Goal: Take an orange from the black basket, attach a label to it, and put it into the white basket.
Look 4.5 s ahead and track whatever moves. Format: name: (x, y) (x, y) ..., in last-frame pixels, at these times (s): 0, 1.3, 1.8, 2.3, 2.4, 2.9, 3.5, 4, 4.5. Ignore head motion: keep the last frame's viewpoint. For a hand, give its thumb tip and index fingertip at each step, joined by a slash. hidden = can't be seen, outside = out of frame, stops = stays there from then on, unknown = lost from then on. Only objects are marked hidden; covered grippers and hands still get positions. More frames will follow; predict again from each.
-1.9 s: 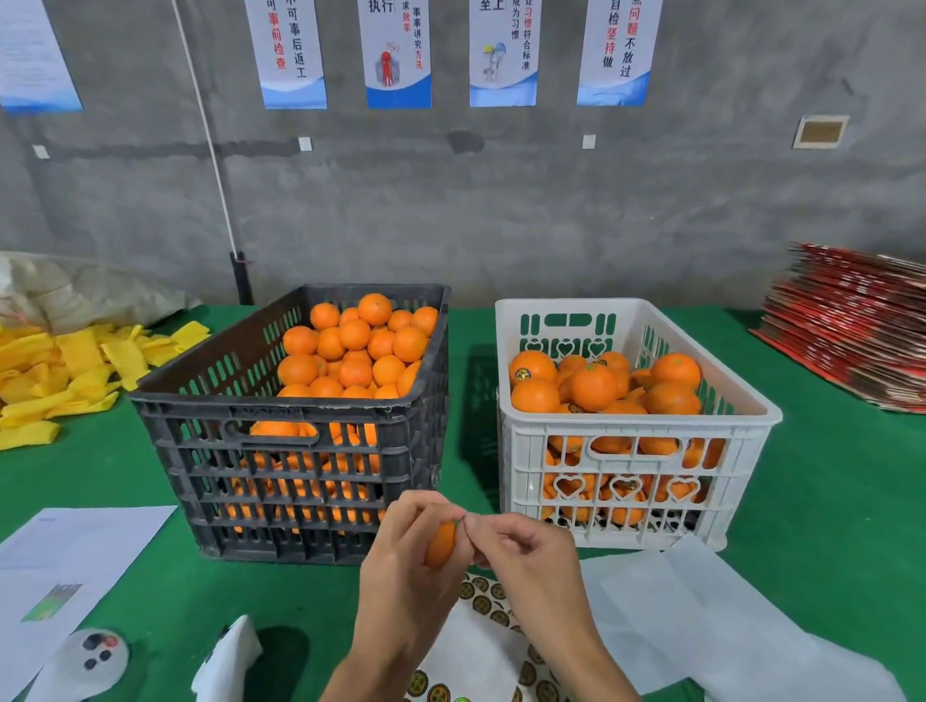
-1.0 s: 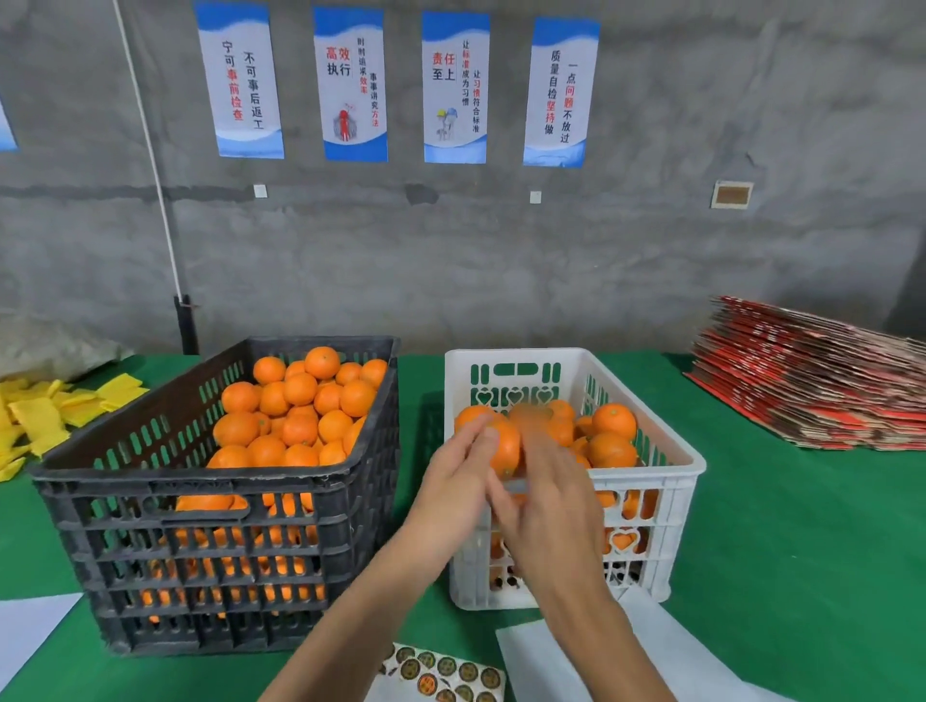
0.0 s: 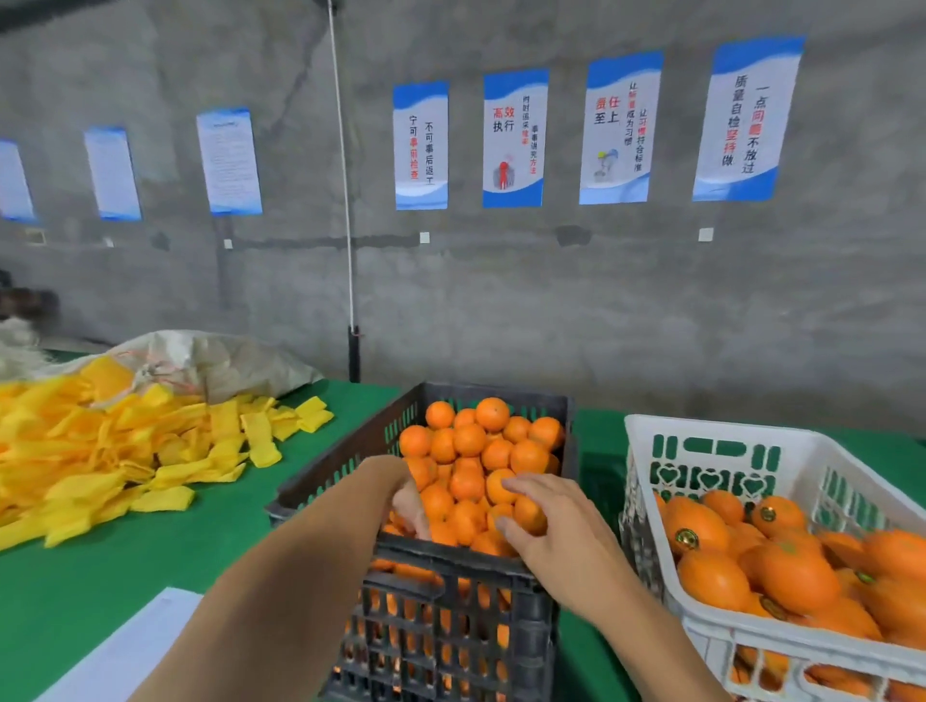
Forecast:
orange: hidden (610, 696) outside outside outside outside outside outside outside
right hand: (496, 514)/(499, 471) outside/(626, 640) outside outside outside outside outside outside outside

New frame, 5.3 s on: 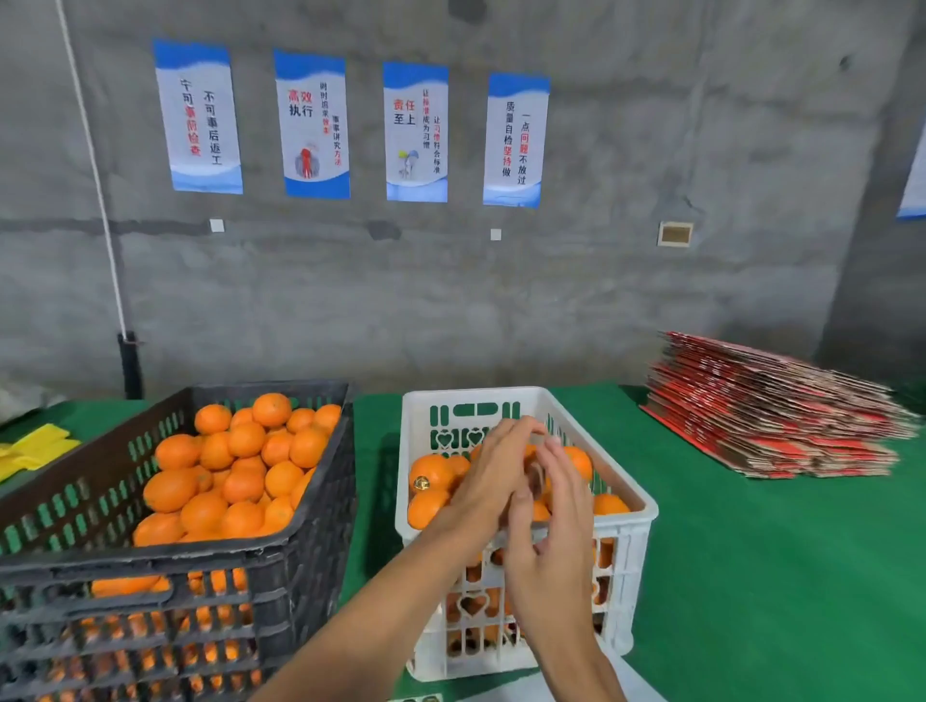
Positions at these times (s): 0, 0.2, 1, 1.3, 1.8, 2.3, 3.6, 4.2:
orange: (271, 410) (271, 410) (271, 410) (271, 410) (271, 410) (245, 417) outside outside
left hand: (534, 441)/(552, 438) (437, 428)/(444, 406) (223, 524)/(191, 523) (239, 459)/(213, 417) (279, 422)/(256, 387) (251, 440)/(234, 396) outside/(326, 684) outside
right hand: (524, 486)/(542, 438) (428, 466)/(438, 426) (216, 499)/(238, 467) (234, 468)/(252, 428) (250, 441)/(261, 421) (265, 412)/(279, 394) outside/(345, 674) outside

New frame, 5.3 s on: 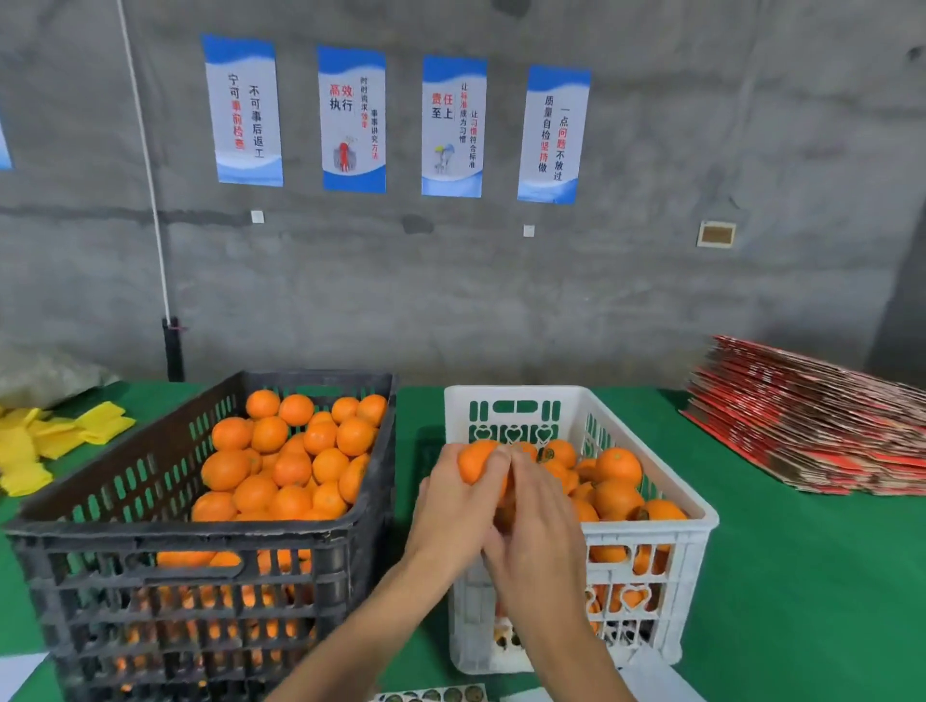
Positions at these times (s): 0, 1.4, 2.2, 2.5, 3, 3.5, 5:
orange: hidden (376, 393) (396, 691) (388, 690) (404, 692) (487, 455) (573, 473)
left hand: (500, 446)/(489, 451) (381, 402)/(380, 366) outside/(389, 673) outside/(371, 670) outside/(392, 662) (486, 483)/(481, 422) (356, 461)/(335, 438)
right hand: (479, 520)/(508, 455) (375, 404)/(379, 386) outside outside (465, 660)/(456, 674) (474, 476)/(504, 430) (372, 395)/(375, 387)

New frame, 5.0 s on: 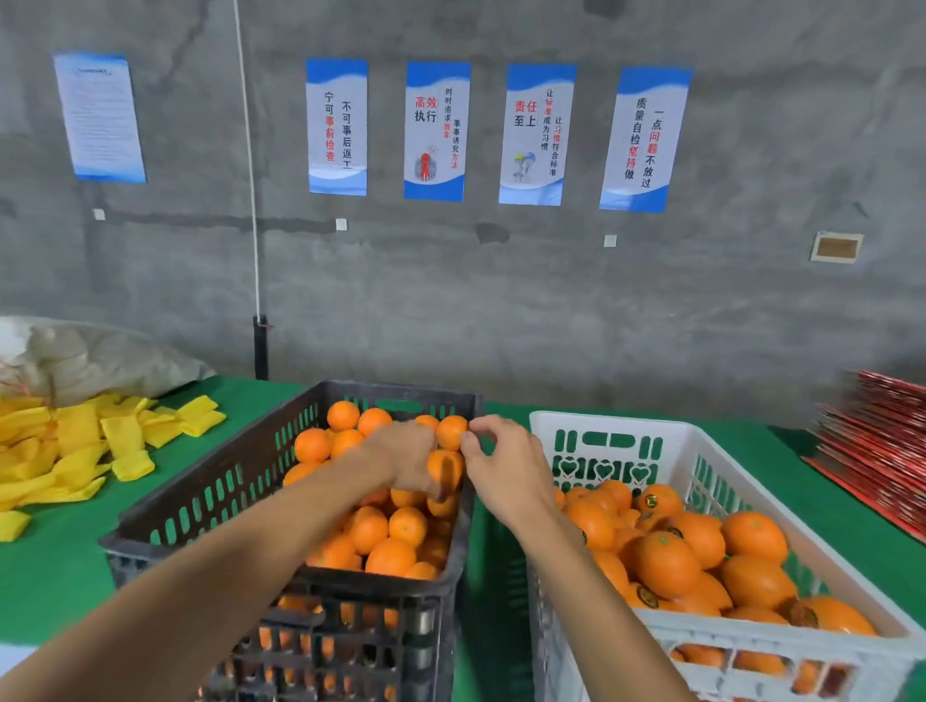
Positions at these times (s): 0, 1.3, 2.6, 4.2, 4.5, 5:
orange: (441, 469) outside (533, 653) hidden hidden hidden
orange: (453, 431) (453, 431) (453, 431) (461, 402) (482, 467) outside
left hand: (442, 499)/(420, 470) outside (547, 676)/(521, 581) (467, 411)/(474, 385) (521, 501)/(505, 420) outside
right hand: (467, 429)/(469, 419) outside (572, 671)/(565, 620) (475, 400)/(483, 381) (497, 498)/(510, 441) outside

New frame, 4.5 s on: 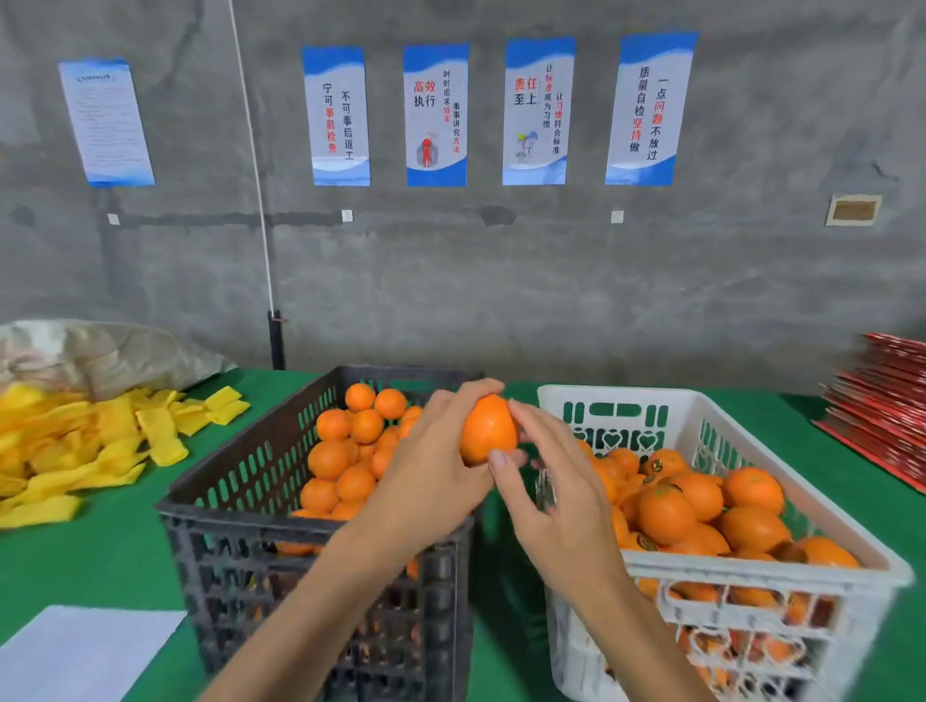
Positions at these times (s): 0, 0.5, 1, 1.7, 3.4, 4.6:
orange: (488, 430) outside outside outside hidden hidden
left hand: (523, 456)/(506, 385) outside/(530, 680) outside/(474, 679) outside/(526, 656) (436, 433)/(448, 420) outside/(479, 685)
right hand: (500, 452)/(511, 403) outside outside (547, 665)/(539, 658) (457, 392)/(456, 384) outside

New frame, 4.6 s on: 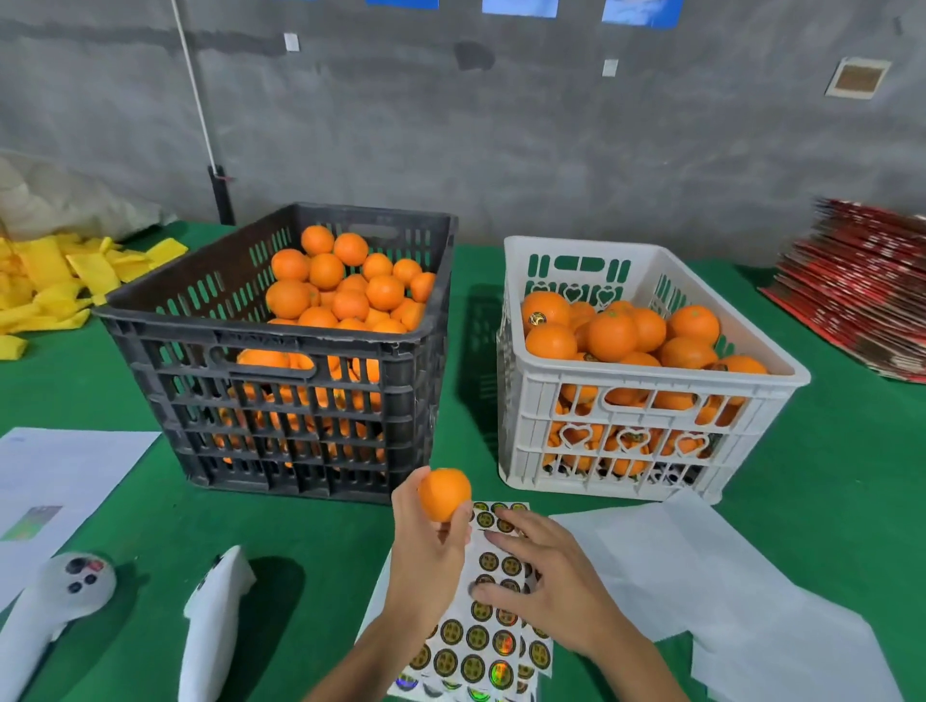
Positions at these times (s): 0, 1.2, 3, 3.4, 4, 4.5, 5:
orange: (444, 495) (475, 435) (565, 292) stops
orange: hidden hidden (428, 185) (482, 444) (448, 505) (447, 511) (462, 494)
left hand: (465, 503)/(435, 469) (494, 453)/(485, 392) unknown
right hand: (474, 588)/(482, 523) (496, 424)/(496, 411) (431, 196)/(428, 170) (492, 465)/(483, 428) (464, 615)/(473, 555) (462, 612)/(468, 564) (530, 477)/(517, 472)

